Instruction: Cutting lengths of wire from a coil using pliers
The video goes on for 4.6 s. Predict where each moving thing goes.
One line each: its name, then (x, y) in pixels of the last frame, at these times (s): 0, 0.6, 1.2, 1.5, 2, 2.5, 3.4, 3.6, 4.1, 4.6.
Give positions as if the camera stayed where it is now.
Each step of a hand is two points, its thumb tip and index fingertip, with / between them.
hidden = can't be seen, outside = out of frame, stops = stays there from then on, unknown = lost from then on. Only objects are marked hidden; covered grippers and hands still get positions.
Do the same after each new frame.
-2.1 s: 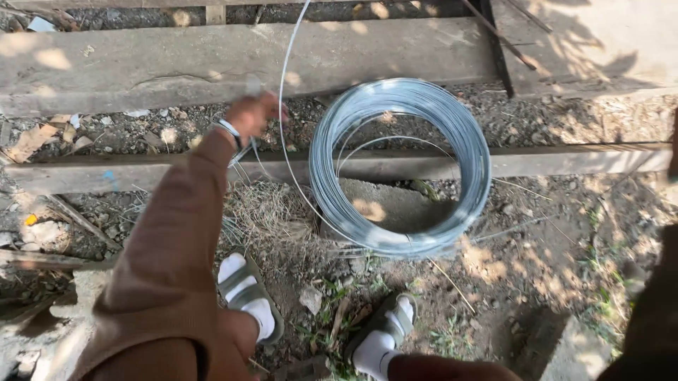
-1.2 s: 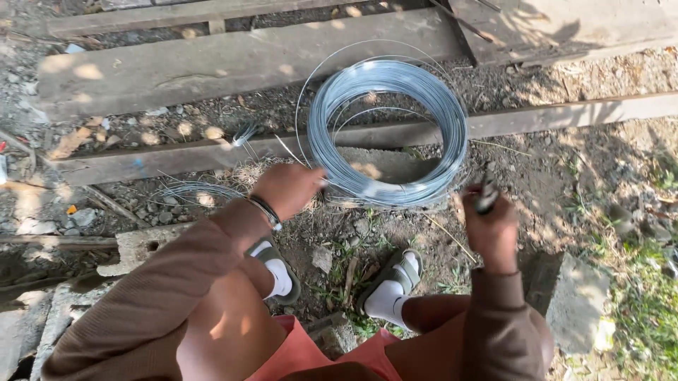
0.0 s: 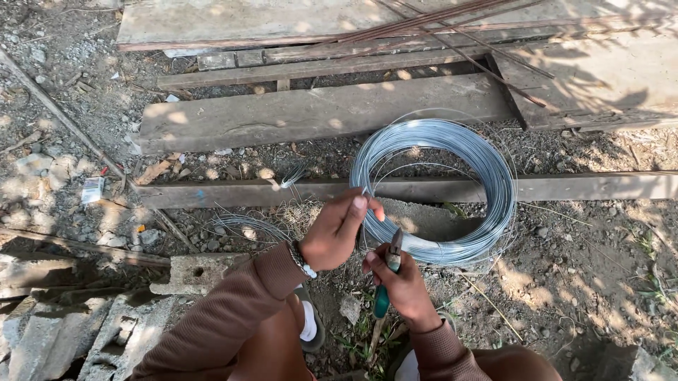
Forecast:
green-handled cutting pliers: (390, 267) (376, 273) (380, 277) (386, 277) (390, 278) (382, 277) stops
length of steel wire: (362, 217) (349, 227) (336, 220) (326, 218) (309, 215) (317, 209) (316, 210) (315, 211) (313, 210) (299, 211)
left hand: (359, 200)/(379, 218) (341, 183)/(352, 209) (314, 163)/(325, 190) (297, 154)/(313, 180) (278, 142)/(290, 167) (292, 147)/(304, 150) (299, 145)/(307, 134) (299, 146)/(312, 142) (282, 143)/(290, 139) (254, 141)/(264, 140)
right hand: (369, 259)/(370, 264) (352, 274)/(352, 264) (368, 270)/(380, 253) (368, 284)/(376, 267) (375, 287)/(378, 272) (368, 281)/(375, 270) (368, 282)/(379, 276) (369, 283)/(378, 274) (370, 281)/(376, 268) (369, 285)/(368, 273)

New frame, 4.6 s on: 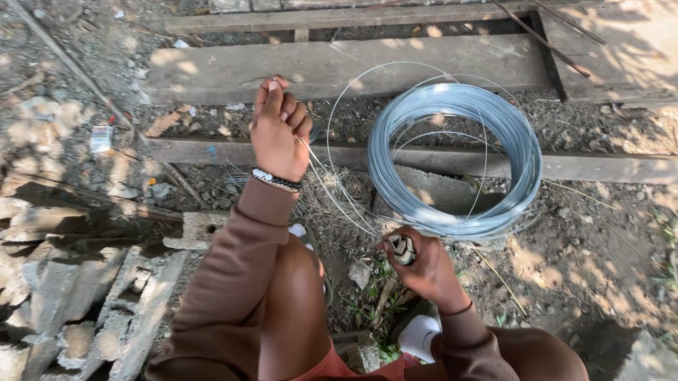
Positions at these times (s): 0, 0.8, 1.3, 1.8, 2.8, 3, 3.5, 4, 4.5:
green-handled cutting pliers: (402, 249) (402, 267) (403, 288) (404, 296) outside outside (352, 361) (409, 338) (418, 334)
length of steel wire: (318, 169) (324, 180) (335, 231) (319, 245) (318, 243) (319, 245) (323, 241) (324, 251) (322, 253)
left hand: (271, 85)/(283, 85) (303, 95)/(308, 97) (412, 253)/(407, 252) (391, 277)/(379, 286) (385, 276)/(379, 286) (386, 275)/(380, 284) (391, 268)/(379, 277) (393, 279)/(385, 284) (398, 286)/(387, 292)
right hand: (387, 252)/(386, 240) (393, 270)/(391, 260) (401, 293)/(414, 286) (407, 301)/(407, 276) outside/(390, 379) outside/(371, 380) (359, 364)/(350, 354) (401, 330)/(387, 334) (415, 318)/(393, 331)

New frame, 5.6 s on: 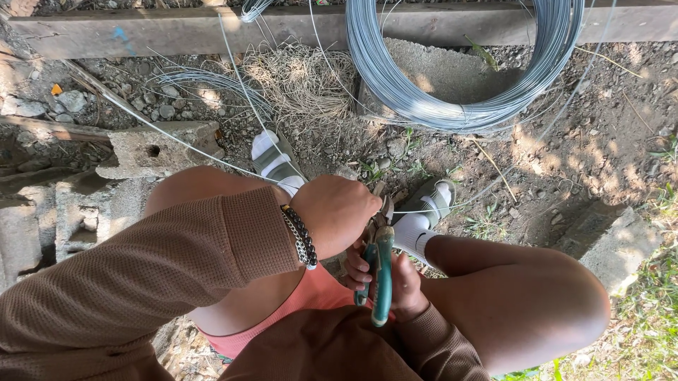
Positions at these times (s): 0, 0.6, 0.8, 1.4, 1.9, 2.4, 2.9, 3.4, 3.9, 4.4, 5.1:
green-handled cutting pliers: (380, 254) (384, 256) (386, 256) (395, 253) (388, 257) (378, 241) (350, 202) (358, 192) (450, 124) (677, 22) (593, 21)
length of steel wire: (260, 177) (264, 174) (265, 175) (264, 174) (262, 175) (267, 174) (279, 125) (260, 99) (169, 79) (190, 80) (152, 69)
left hand: (360, 210)/(352, 215) (363, 207)/(355, 215) (360, 220)/(353, 216) (366, 216)/(355, 218) (381, 211)/(358, 216) (372, 198)/(355, 209) (353, 153)/(339, 170) (334, 144)/(324, 155) (303, 74)/(292, 94) (278, 76)/(275, 86) (251, 43)/(265, 43)
right hand: (406, 246)/(358, 244) (397, 256)/(364, 245) (394, 254)/(364, 241) (401, 248)/(362, 243) (415, 241)/(361, 237) (383, 242)/(360, 233) (333, 196)/(332, 208) (343, 189)/(340, 200) (419, 121)/(419, 125) (667, 6)/(659, 10) (576, 21)/(596, 2)

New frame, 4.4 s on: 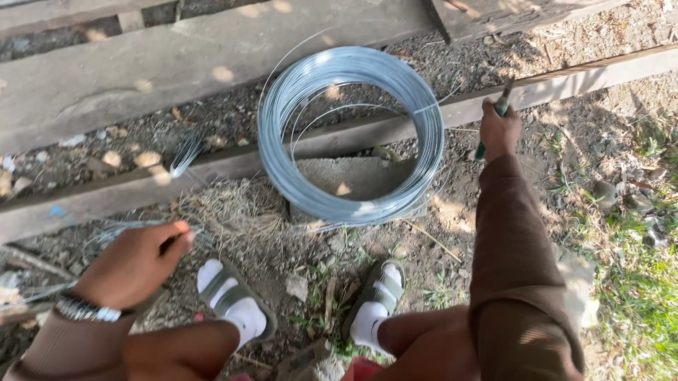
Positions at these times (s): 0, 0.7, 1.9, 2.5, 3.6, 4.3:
green-handled cutting pliers: (500, 108) (450, 112) (468, 170) (434, 206) (315, 261) (304, 254)
length of steel wire: (95, 275) (54, 279) (145, 231) hidden hidden hidden
length of steel wire: hidden hidden hidden (321, 187) (320, 170) (118, 233)
left hand: (186, 241)/(188, 246) (155, 222)/(171, 214) (202, 211)/(202, 211) (320, 179)/(331, 191) (309, 159)/(337, 155) (21, 126)/(43, 127)
right hand: (487, 100)/(485, 102) (439, 114)/(446, 100) (455, 166)/(454, 160) (398, 204)/(398, 202) (324, 263)/(307, 242) (284, 276)/(263, 259)

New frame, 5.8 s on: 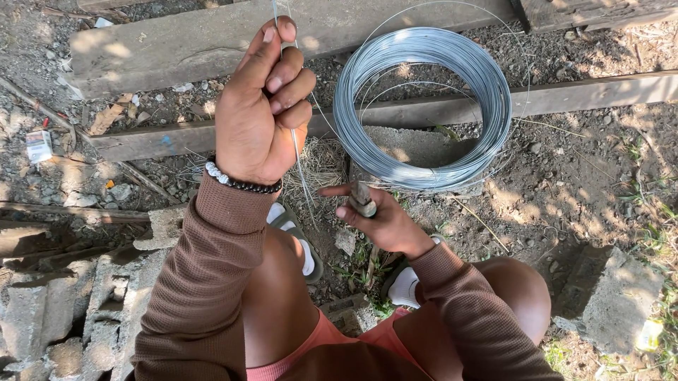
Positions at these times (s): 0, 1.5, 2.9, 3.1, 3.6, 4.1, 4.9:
green-handled cutting pliers: (362, 202) (351, 215) (366, 201) (371, 202) (368, 197) (348, 208) (431, 202)
length of steel wire: (292, 127) (277, 119) (264, 143) (247, 138) (259, 141) (283, 96) (308, 177)
left hand: (271, 39)/(283, 35) (239, 26)/(256, 28) (229, 67)/(258, 69) (212, 57)/(235, 64) (224, 58)/(245, 63) (281, 81)/(304, 90) (343, 167)/(352, 154)
right hand: (338, 215)/(326, 198) (334, 233)/(325, 228) (348, 215)/(343, 208) (353, 211)/(342, 207) (345, 210)/(341, 204) (334, 223)/(331, 208) (435, 216)/(411, 176)

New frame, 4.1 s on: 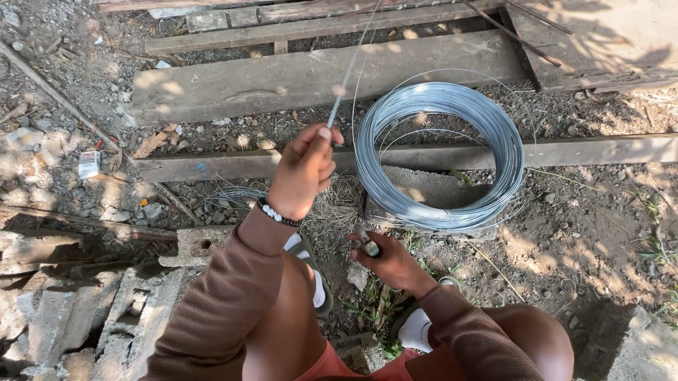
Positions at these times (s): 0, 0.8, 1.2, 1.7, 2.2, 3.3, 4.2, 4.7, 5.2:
green-handled cutting pliers: (368, 244) (447, 244) (449, 248) (441, 246) (438, 246) (410, 251) (407, 255) (390, 268) (400, 263)
length of steel wire: (323, 143) (339, 212) (332, 231) (307, 232) (306, 232) (312, 233) (312, 239) (313, 231) (307, 239)
left hand: (323, 131)/(342, 139) (371, 206)/(379, 195) (381, 221)/(385, 214) (384, 227)/(383, 223) (384, 227)/(384, 223) (380, 235)/(390, 231) (379, 238)/(390, 238) (374, 242)/(379, 242) (373, 251)/(385, 244)
right hand: (354, 257)/(352, 243) (451, 257)/(429, 218) (453, 249)/(413, 234) (444, 246)/(406, 235) (449, 246)/(405, 234) (390, 259)/(403, 274) (383, 261)/(396, 271) (379, 267)/(377, 265) (377, 269)/(386, 283)

